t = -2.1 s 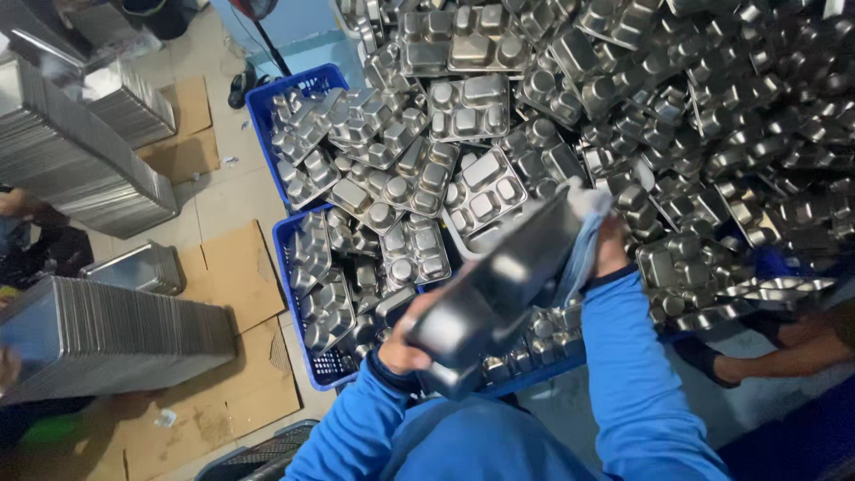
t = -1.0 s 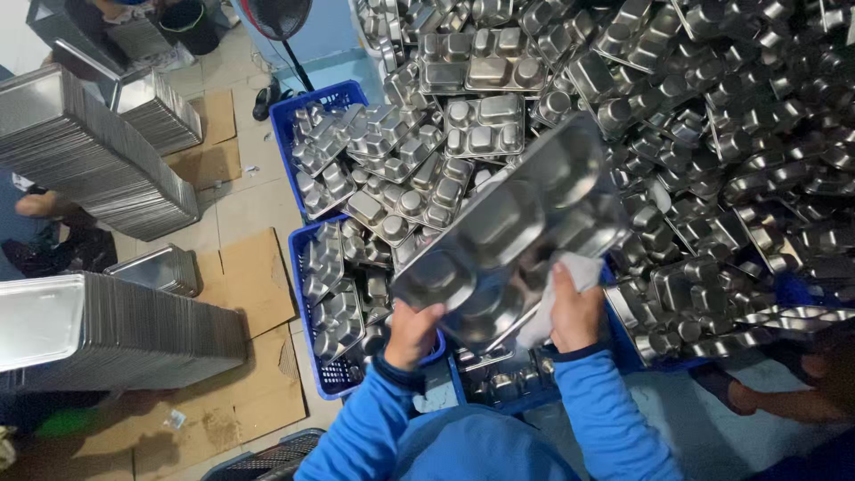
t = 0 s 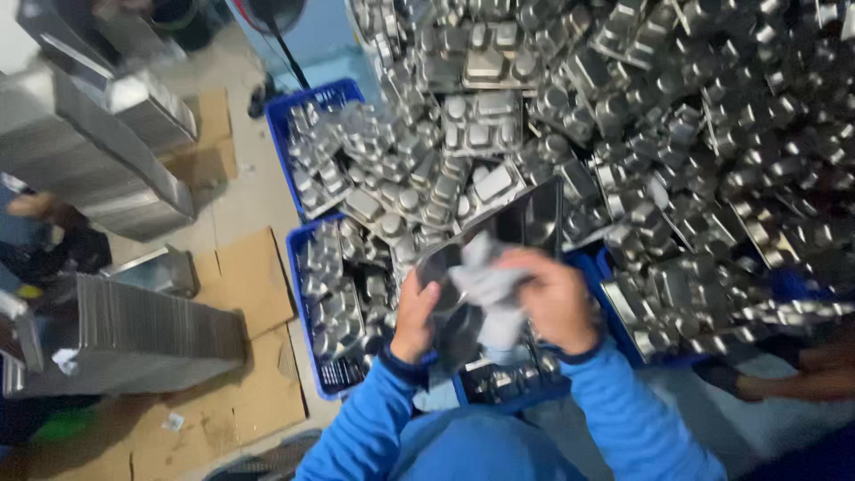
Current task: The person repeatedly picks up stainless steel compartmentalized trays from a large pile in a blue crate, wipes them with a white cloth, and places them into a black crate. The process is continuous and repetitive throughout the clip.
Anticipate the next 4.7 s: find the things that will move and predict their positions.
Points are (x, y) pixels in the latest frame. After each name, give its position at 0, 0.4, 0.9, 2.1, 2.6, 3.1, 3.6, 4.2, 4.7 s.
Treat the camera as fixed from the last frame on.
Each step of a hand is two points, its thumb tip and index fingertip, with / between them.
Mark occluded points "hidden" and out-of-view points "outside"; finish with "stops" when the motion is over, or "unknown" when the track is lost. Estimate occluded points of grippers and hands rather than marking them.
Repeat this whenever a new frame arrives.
white cloth: (492, 291) (525, 244) (488, 291) outside (312, 431) (405, 363) (474, 276) (510, 256) (509, 235)
steel compartment tray: (488, 265) (478, 245) (489, 220) outside outside outside outside outside hidden
left hand: (431, 285)/(436, 256) (407, 285)/(423, 254) (440, 276)/(424, 237) outside outside/(258, 474) (388, 346)/(397, 337) (495, 312)/(492, 281) (515, 285)/(516, 265) (512, 249)/(509, 234)
right hand: (520, 285)/(504, 261) (522, 275)/(524, 252) (449, 365)/(443, 310) outside (316, 409)/(305, 407) (434, 313)/(419, 312) (509, 285)/(489, 286) (528, 267)/(511, 263) (530, 250)/(521, 244)

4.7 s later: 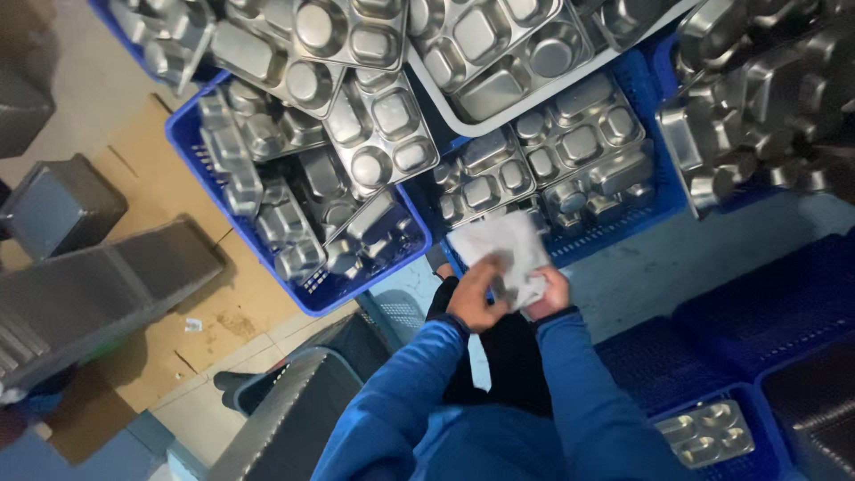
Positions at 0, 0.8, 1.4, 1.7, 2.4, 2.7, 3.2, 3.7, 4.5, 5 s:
white cloth: (502, 254) (566, 180) (696, 294) outside outside outside outside outside outside (607, 474)
steel compartment tray: (485, 180) (515, 155) (532, 307) (528, 438) outside outside outside outside outside outside
left hand: (509, 299)/(502, 269) (458, 202)/(447, 196) (459, 350)/(487, 302) (456, 476)/(481, 375) outside outside outside outside outside outside
right hand: (535, 268)/(519, 251) (555, 191)/(571, 168) (735, 330)/(720, 276) outside outside outside outside outside outside (639, 454)/(619, 383)

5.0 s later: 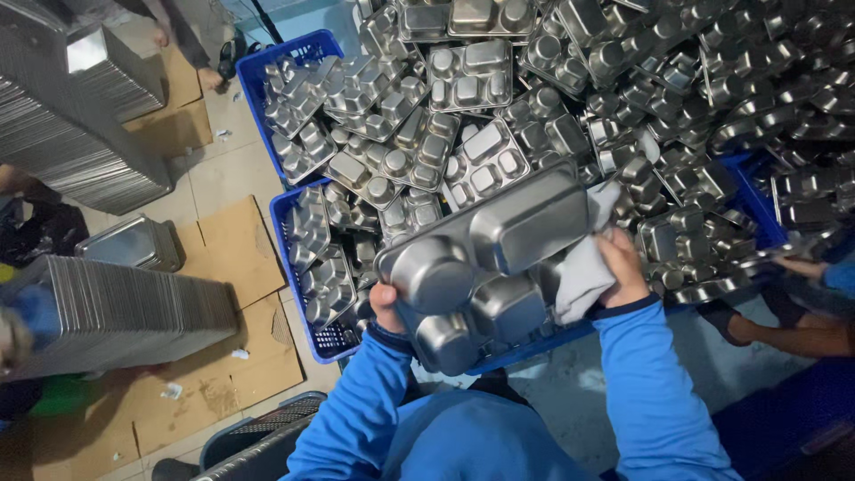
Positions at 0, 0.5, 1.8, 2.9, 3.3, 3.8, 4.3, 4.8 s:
white cloth: (585, 265) (559, 239) (544, 287) (470, 291) (459, 287) (440, 351) (310, 457) (229, 465)
steel compartment tray: (486, 267) (507, 293) (471, 236) (434, 277) (420, 268) (369, 264) outside outside
left hand: (393, 295)/(434, 247) (483, 368)/(515, 277) (400, 306)/(416, 268) (369, 317)/(383, 283) (370, 307)/(371, 265) (411, 377)/(373, 289) outside outside
right hand: (600, 225)/(589, 204) (553, 239)/(582, 201) (532, 260)/(546, 249) (482, 294)/(471, 278) (455, 310)/(456, 285) (447, 374)/(432, 314) (334, 468)/(311, 465) (257, 453)/(239, 451)

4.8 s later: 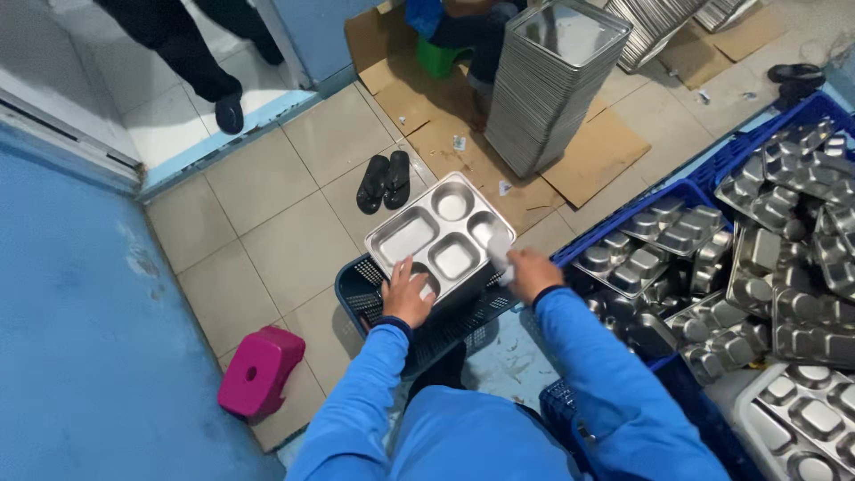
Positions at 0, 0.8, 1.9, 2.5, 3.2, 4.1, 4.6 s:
white cloth: (501, 254) (698, 388) outside outside outside outside outside
steel compartment tray: (441, 240) (478, 236) hidden hidden hidden hidden hidden
left hand: (428, 296)/(424, 275) (700, 380)/(702, 383) outside outside/(850, 476) outside outside outside
right hand: (515, 276)/(513, 259) (687, 428)/(735, 416) outside outside outside outside outside

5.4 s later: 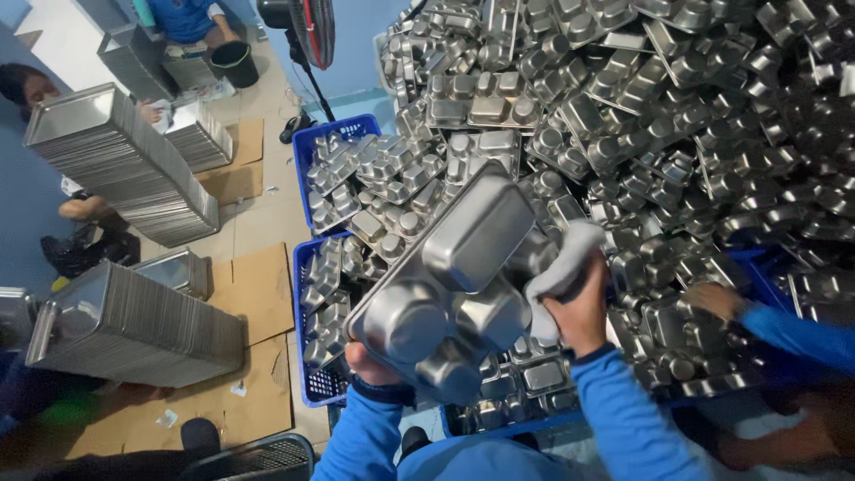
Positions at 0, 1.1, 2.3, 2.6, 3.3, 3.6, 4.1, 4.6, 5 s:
white cloth: (561, 274) (550, 283) (558, 290) (519, 283) (563, 314) (536, 274) (525, 295) (594, 368) (519, 415)
steel compartment tray: (452, 283) (501, 295) (479, 263) (466, 268) (490, 317) (505, 294) (555, 299) (621, 353) (671, 349)
left hand: (360, 344)/(390, 285) (477, 410)/(515, 312) (422, 321)/(425, 273) (421, 321)/(416, 265) (429, 341)/(445, 286) (454, 328)/(464, 269) (503, 307)/(510, 274) (536, 312)/(562, 301) (581, 378)/(608, 317)
right hand: (540, 295)/(592, 248) (542, 292)/(530, 283) (484, 316)/(504, 282) (499, 313)/(514, 285) (527, 285)/(541, 268) (491, 326)/(517, 291) (480, 350)/(505, 300) (602, 370)/(601, 354) (536, 373)/(545, 348)

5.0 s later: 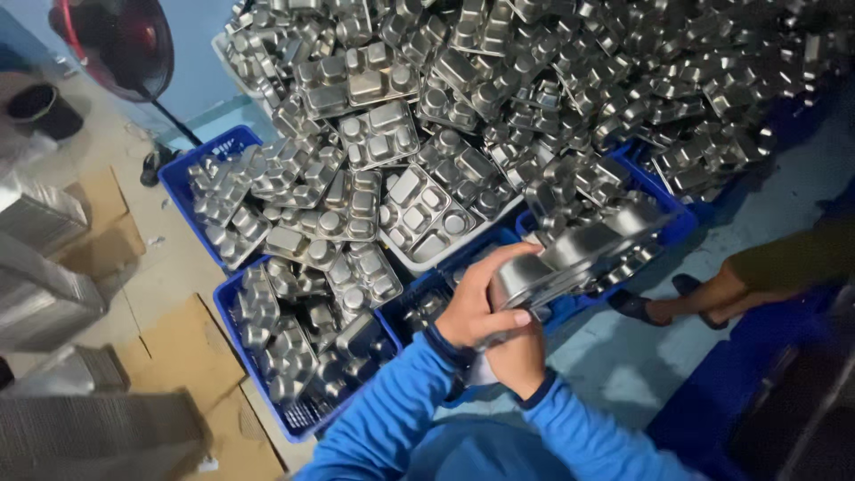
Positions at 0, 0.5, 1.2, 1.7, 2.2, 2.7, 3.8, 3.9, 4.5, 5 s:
white cloth: (484, 363) (670, 286) (386, 459) outside (340, 437) (426, 329) (488, 257) (495, 248) (492, 221) (492, 198)
steel compartment tray: (577, 254) (453, 258) outside outside outside outside hidden hidden hidden hidden
steel compartment tray: hidden hidden hidden hidden hidden (396, 283) (442, 197) (445, 191) (466, 211) (452, 253)
left hand: (518, 310)/(523, 244) (366, 314)/(390, 290) outside outside (307, 468)/(305, 439) (431, 350)/(424, 323) (467, 190)/(434, 189) (468, 192)/(432, 185) (481, 246)/(459, 210) (430, 225)/(427, 240)
right hand: (485, 319)/(484, 293) (675, 294)/(683, 258) (361, 461)/(348, 451) outside (356, 411)/(340, 408) (461, 320)/(451, 326) (511, 254)/(497, 257) (513, 247)/(502, 248) (489, 217)/(489, 219) (513, 201)/(509, 202)

